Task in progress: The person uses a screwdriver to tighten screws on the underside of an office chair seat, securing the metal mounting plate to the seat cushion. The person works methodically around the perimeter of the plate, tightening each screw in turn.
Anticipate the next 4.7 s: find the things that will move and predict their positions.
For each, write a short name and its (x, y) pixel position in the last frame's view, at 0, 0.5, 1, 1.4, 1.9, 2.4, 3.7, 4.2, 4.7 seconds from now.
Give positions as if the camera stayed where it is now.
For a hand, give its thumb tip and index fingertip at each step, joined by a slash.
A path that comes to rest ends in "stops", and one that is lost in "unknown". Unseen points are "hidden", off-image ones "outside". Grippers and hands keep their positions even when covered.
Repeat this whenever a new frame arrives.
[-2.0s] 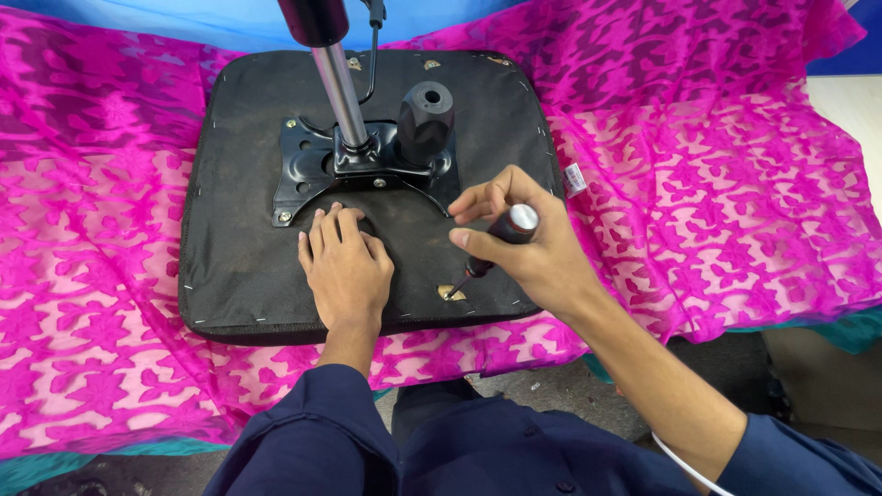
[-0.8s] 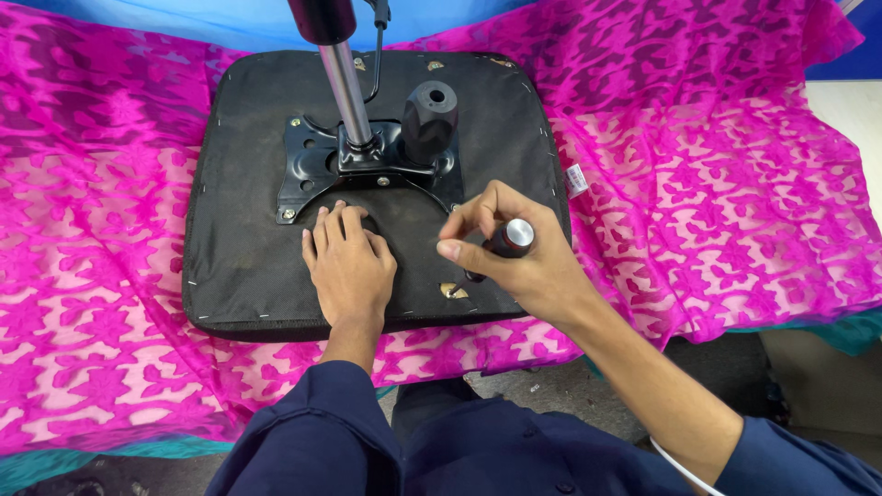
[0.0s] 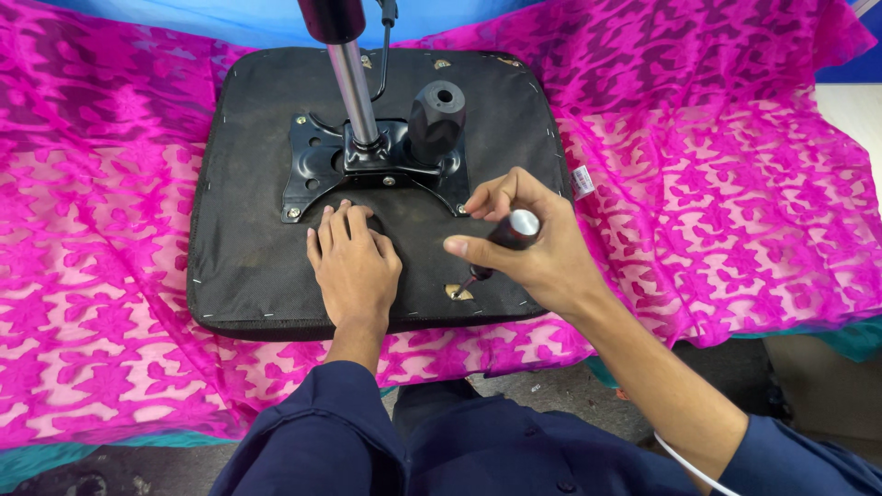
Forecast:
red and black screwdriver: (496, 249) (480, 233) (502, 244) (480, 234) (500, 243) (495, 245) (503, 244) (494, 252) (482, 243)
right hand: (453, 245)/(496, 223) (458, 226)/(467, 196) (456, 223)/(499, 214) (463, 218)/(463, 203) (464, 208)/(495, 216) (458, 217)/(484, 226) (465, 215)/(496, 228) (458, 232)/(484, 235) (465, 250)/(473, 213)

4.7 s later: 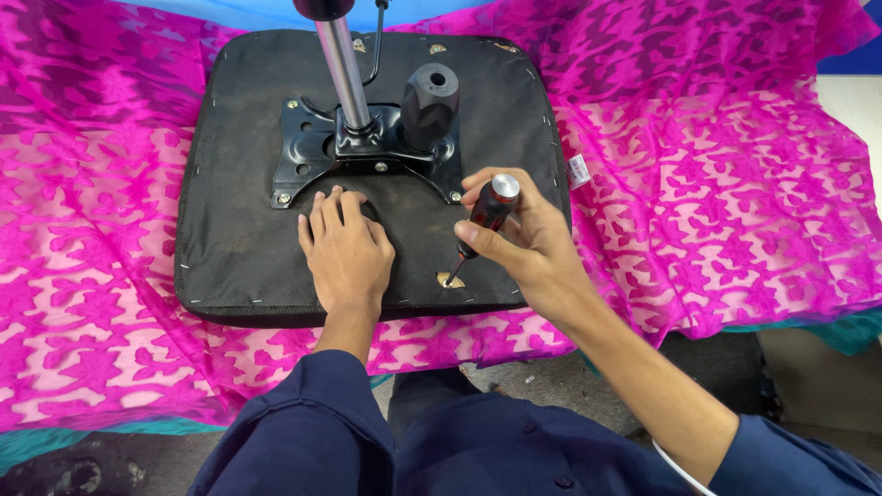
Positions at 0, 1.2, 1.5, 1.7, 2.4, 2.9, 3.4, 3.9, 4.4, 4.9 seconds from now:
red and black screwdriver: (480, 226) (503, 222) (511, 232) (508, 229) (531, 213) (501, 219) (445, 227) (377, 239) (375, 244) (374, 247)
left hand: (363, 221)/(357, 201) (364, 221)/(357, 200) (364, 222)/(357, 200) (364, 222)/(357, 200) (366, 223)/(359, 201) (366, 224)/(360, 205) (306, 243)/(306, 226) (297, 250)/(300, 231) stops
right hand: (462, 233)/(470, 195) (482, 219)/(503, 189) (479, 204)/(512, 204) (486, 197)/(511, 203) (538, 183)/(549, 175) (512, 194)/(515, 169) (446, 228)/(458, 195) (366, 248)/(375, 210) stops

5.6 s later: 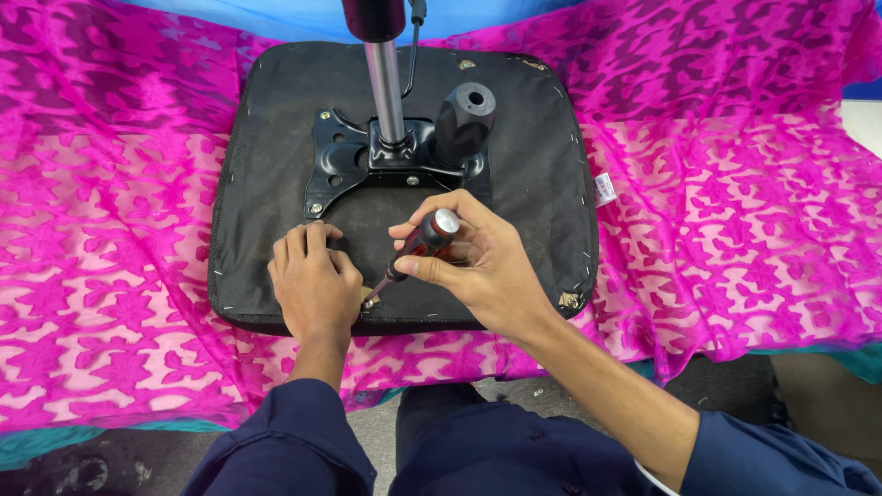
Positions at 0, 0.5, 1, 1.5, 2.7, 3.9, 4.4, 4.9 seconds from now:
red and black screwdriver: (412, 254) (411, 253) (410, 256) (394, 253) (386, 252) (389, 275) (365, 251) (404, 258)
right hand: (403, 263)/(414, 224) (403, 263)/(412, 223) (404, 267)/(409, 228) (362, 275)/(382, 233) (339, 268)/(405, 242) (327, 289)/(373, 263) (337, 275)/(322, 239) (348, 260)/(369, 254)

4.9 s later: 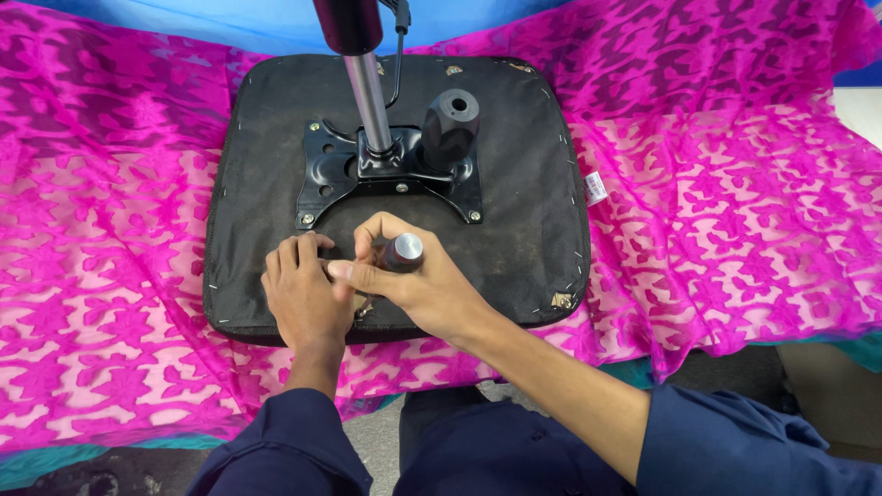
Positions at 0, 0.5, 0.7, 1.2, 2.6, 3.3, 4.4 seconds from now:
red and black screwdriver: (394, 263) (359, 257) (374, 251) (519, 185) (542, 185) (520, 150) (505, 152)
right hand: (339, 267)/(360, 261) (336, 281)/(321, 257) (342, 267)/(359, 249) (540, 136)/(547, 158) (518, 178)/(541, 164) (507, 81)/(530, 132) (501, 88)/(515, 129)

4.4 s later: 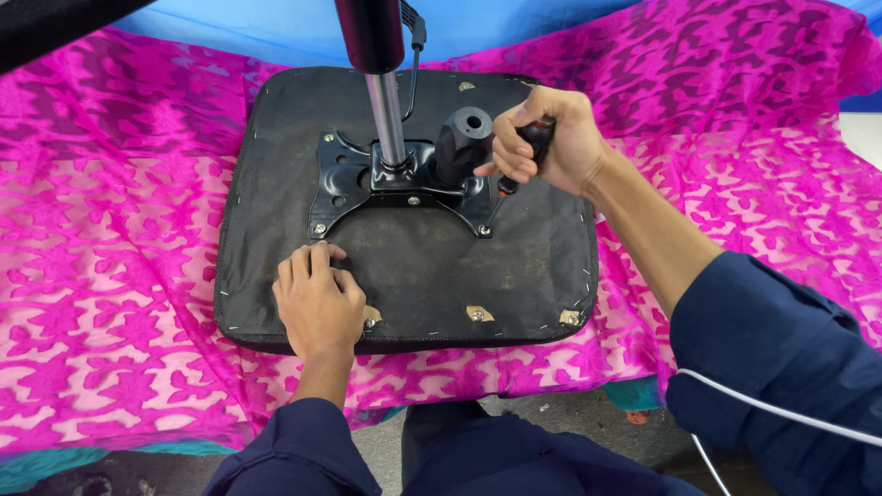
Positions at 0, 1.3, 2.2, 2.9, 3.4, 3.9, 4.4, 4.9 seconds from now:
red and black screwdriver: (518, 168) (528, 180) (508, 186) (547, 206) (528, 209) (529, 207) (545, 214) (513, 199)
right hand: (517, 106)/(529, 146) (538, 156)/(485, 140) (550, 118)/(503, 168) (534, 226)/(546, 209) (537, 225)/(514, 203) (527, 204)/(540, 206) (540, 219)/(538, 214) (547, 188)/(506, 197)

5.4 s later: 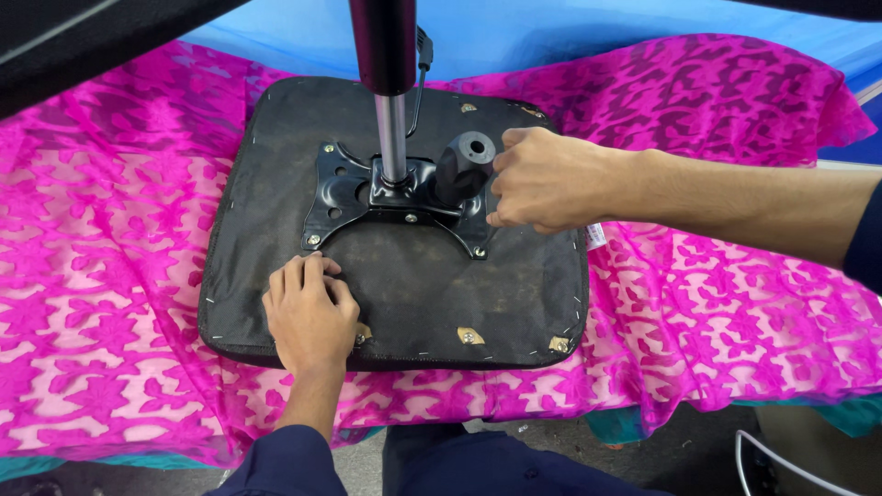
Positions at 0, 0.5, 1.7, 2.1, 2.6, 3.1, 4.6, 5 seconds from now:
red and black screwdriver: (511, 212) (509, 212) (412, 239) (371, 217) (353, 220) (357, 206) (316, 204) (313, 198)
left hand: (332, 280)/(331, 271) (331, 280)/(330, 272) (323, 283)/(308, 251) stops
right hand: (530, 220)/(499, 218) (540, 204)/(501, 212) (415, 254)/(406, 228) (383, 230)/(361, 212) (365, 235)/(344, 215) (380, 216)/(353, 202) (336, 206)/(307, 177) (292, 179)/(322, 163)

